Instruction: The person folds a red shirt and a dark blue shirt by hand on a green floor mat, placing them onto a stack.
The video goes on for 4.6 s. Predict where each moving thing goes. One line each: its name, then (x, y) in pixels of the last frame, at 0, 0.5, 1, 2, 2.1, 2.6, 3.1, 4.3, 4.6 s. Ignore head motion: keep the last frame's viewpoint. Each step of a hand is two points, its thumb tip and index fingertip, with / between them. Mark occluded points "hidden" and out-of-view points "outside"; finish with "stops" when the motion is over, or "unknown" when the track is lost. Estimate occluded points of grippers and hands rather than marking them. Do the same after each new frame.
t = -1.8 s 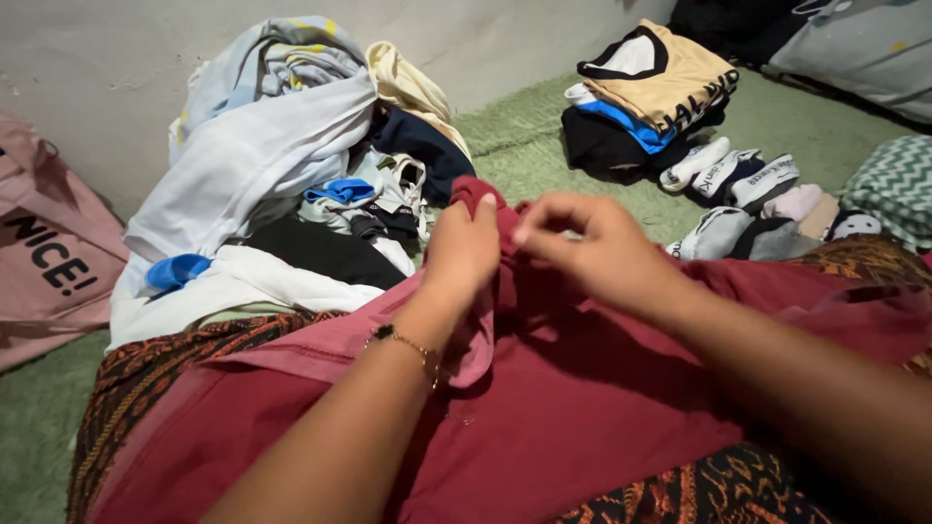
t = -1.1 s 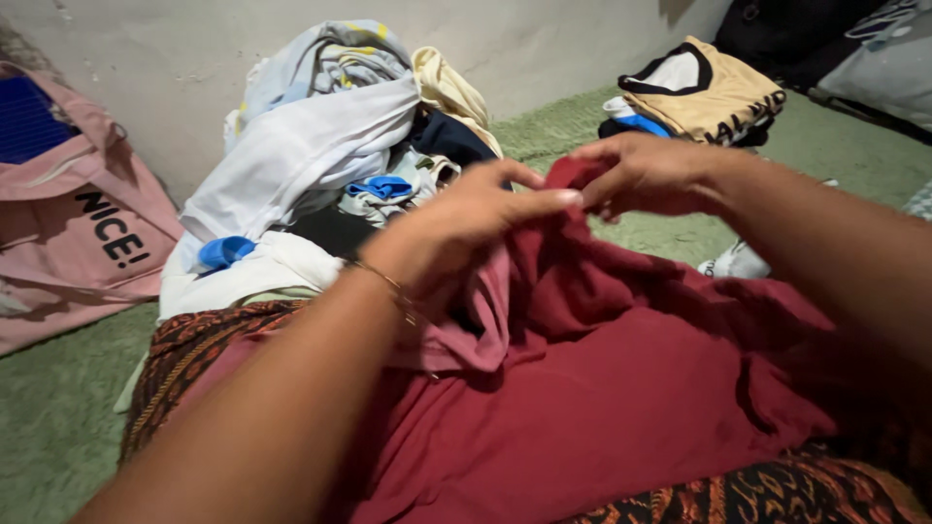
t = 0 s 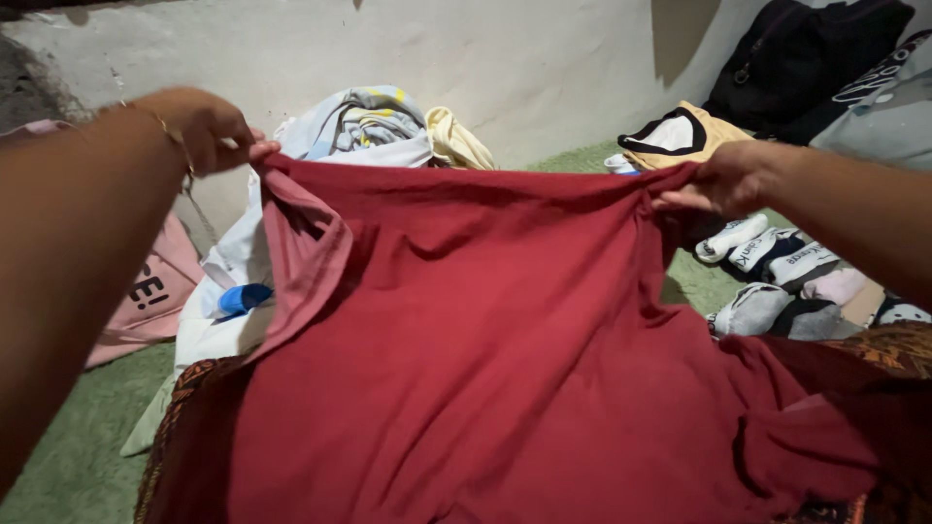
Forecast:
red t-shirt: (488, 357) (473, 355) (491, 357) (485, 369) (488, 369) (487, 359) (498, 381) (483, 447) (472, 450)
left hand: (258, 136)/(266, 135) (283, 136)/(269, 149) (353, 253)/(330, 229) (485, 488)/(493, 446) (438, 467)/(447, 443) (304, 377)/(323, 359) (262, 414)/(302, 393) (182, 348)/(227, 357) (141, 469)/(216, 489)
right hand: (694, 171)/(663, 187) (638, 183)/(631, 200) (604, 271)/(609, 221) (646, 512)/(613, 458) (665, 502)/(624, 457) (701, 424)/(681, 409) (797, 419)/(763, 412) (706, 341)/(672, 337) (755, 277)/(750, 343)

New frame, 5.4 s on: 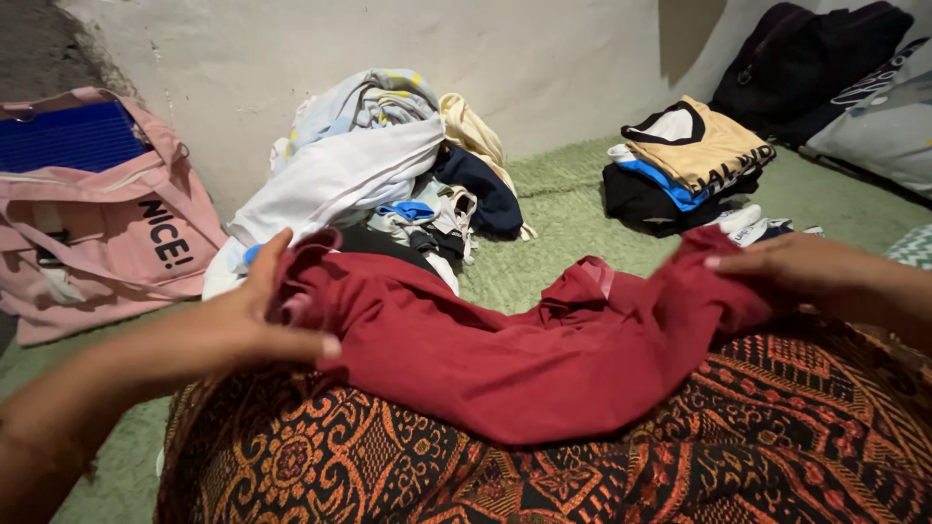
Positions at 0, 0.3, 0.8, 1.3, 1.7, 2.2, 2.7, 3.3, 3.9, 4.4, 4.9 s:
red t-shirt: (502, 364) (499, 360) (498, 322) (515, 257) (518, 327) (524, 362) (508, 360) (510, 369) (498, 279) (506, 306) (485, 155)
left hand: (320, 341)/(288, 236) (265, 286)/(257, 254) (217, 178)/(226, 156) (230, 168)/(214, 147) (255, 261)/(226, 269) (208, 278)/(204, 283) (198, 322)/(197, 327) (188, 372)/(188, 372) (166, 214)/(197, 208) (255, 217)/(246, 191) outside
right hand: (714, 267)/(723, 286) (732, 264)/(710, 273) (727, 222)/(723, 239) (777, 182)/(786, 186) (798, 273)/(824, 286) (865, 291)/(848, 300) (856, 320)/(850, 322) (879, 342)/(856, 354) (812, 211)/(799, 237) (767, 195)/(746, 204) (850, 31)/(820, 43)

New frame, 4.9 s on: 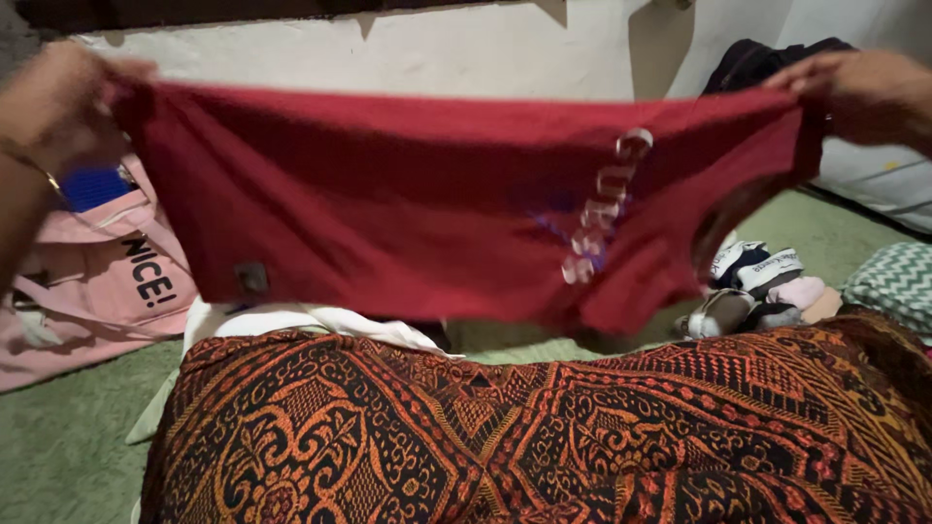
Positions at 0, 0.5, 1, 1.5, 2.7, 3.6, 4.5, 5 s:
red t-shirt: (466, 208) (496, 370) (498, 411) (514, 410) (515, 422) (537, 431) (524, 420) (519, 444)
left hand: (140, 65)/(150, 67) (187, 319)/(195, 325) (154, 452)/(150, 442) (168, 415)/(161, 385) (386, 329)/(373, 324) (609, 348)/(602, 344) (689, 416)/(712, 388) (576, 365)/(593, 365)
right hand: (797, 88)/(772, 97) (766, 299)/(766, 308) (844, 361)/(824, 324) (829, 334)/(856, 344) (715, 358)/(712, 347) (684, 325)/(680, 345) (824, 379)/(815, 369) (799, 310)/(803, 318)

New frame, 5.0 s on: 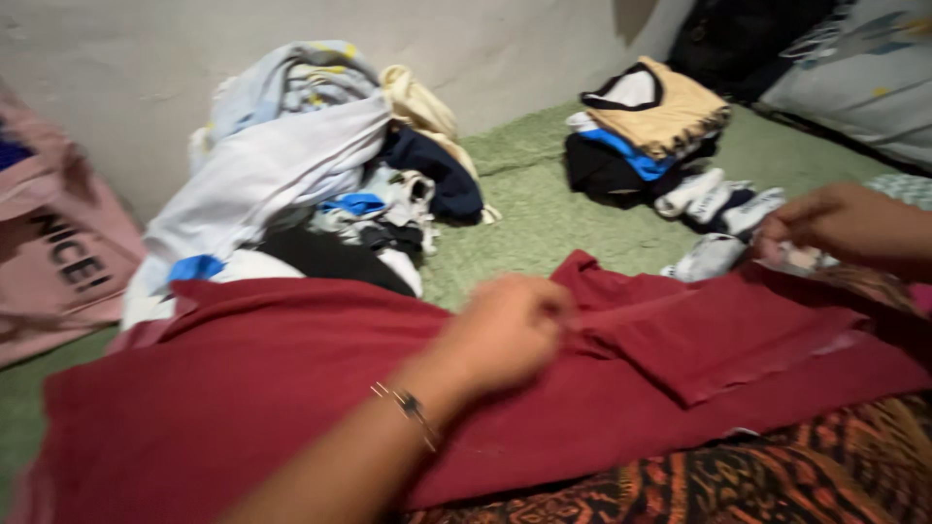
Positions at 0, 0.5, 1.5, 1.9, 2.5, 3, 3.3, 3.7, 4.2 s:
red t-shirt: (488, 405) (452, 412) (484, 383) (476, 387) (476, 380) (480, 382) (474, 385) stops
left hand: (545, 324)/(564, 322) (429, 326)/(439, 316) (551, 264)/(547, 252) (551, 268)/(551, 259) (543, 284)/(541, 272) (518, 303)/(520, 289) (515, 284)/(501, 263) (504, 244)/(499, 245) (507, 227)/(505, 225)
right hand: (775, 248)/(778, 256) (584, 279)/(583, 261) (583, 251)/(563, 259) (569, 271)/(555, 271) (566, 262)/(570, 267) (562, 252)/(572, 240) (575, 240)/(578, 233) (593, 214)/(600, 203) (609, 189)/(603, 188)

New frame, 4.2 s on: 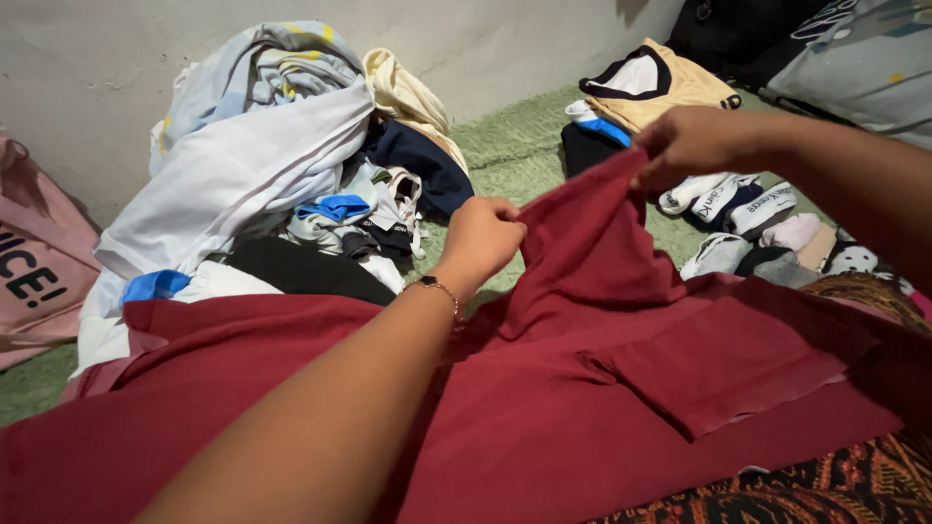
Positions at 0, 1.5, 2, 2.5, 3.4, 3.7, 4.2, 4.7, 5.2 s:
red t-shirt: (488, 408) (495, 379) (478, 357) (483, 432) (493, 391) (487, 385) (492, 405) (471, 417) (471, 428)
left hand: (519, 227)/(517, 223) (156, 312)/(148, 334) (44, 202)/(90, 173) (32, 440)/(18, 470) (81, 354)/(50, 374) (24, 350)/(0, 368) (73, 360)/(61, 371) (436, 376)/(410, 353) (725, 445)/(754, 374)
right hand: (636, 184)/(627, 182) (677, 99)/(661, 86) (764, 67)/(755, 85) outside/(900, 301) (742, 209)/(754, 220) (784, 201)/(810, 198) (774, 254)/(750, 248) (682, 317)/(673, 294) (858, 434)/(770, 355)

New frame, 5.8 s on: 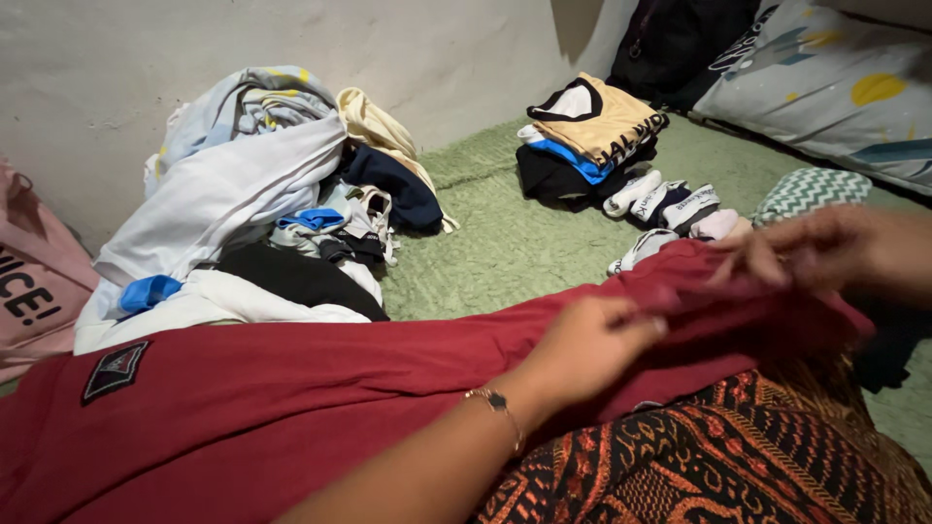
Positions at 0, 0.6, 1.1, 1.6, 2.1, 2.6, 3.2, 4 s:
red t-shirt: (430, 400) (436, 402) (441, 398) (425, 403) (420, 394) (447, 372) (423, 387) (478, 372)
left hand: (654, 328)/(650, 332) (573, 291)/(575, 308) (408, 337)/(373, 338) (271, 373)/(220, 335) (99, 400)/(32, 391) (77, 428)/(45, 508) (31, 456)/outside (271, 391)/(278, 360)
right hand: (803, 295)/(779, 282) (648, 264)/(658, 259) (594, 282)/(604, 261) (491, 321)/(507, 298) (237, 480)/(197, 381) unknown

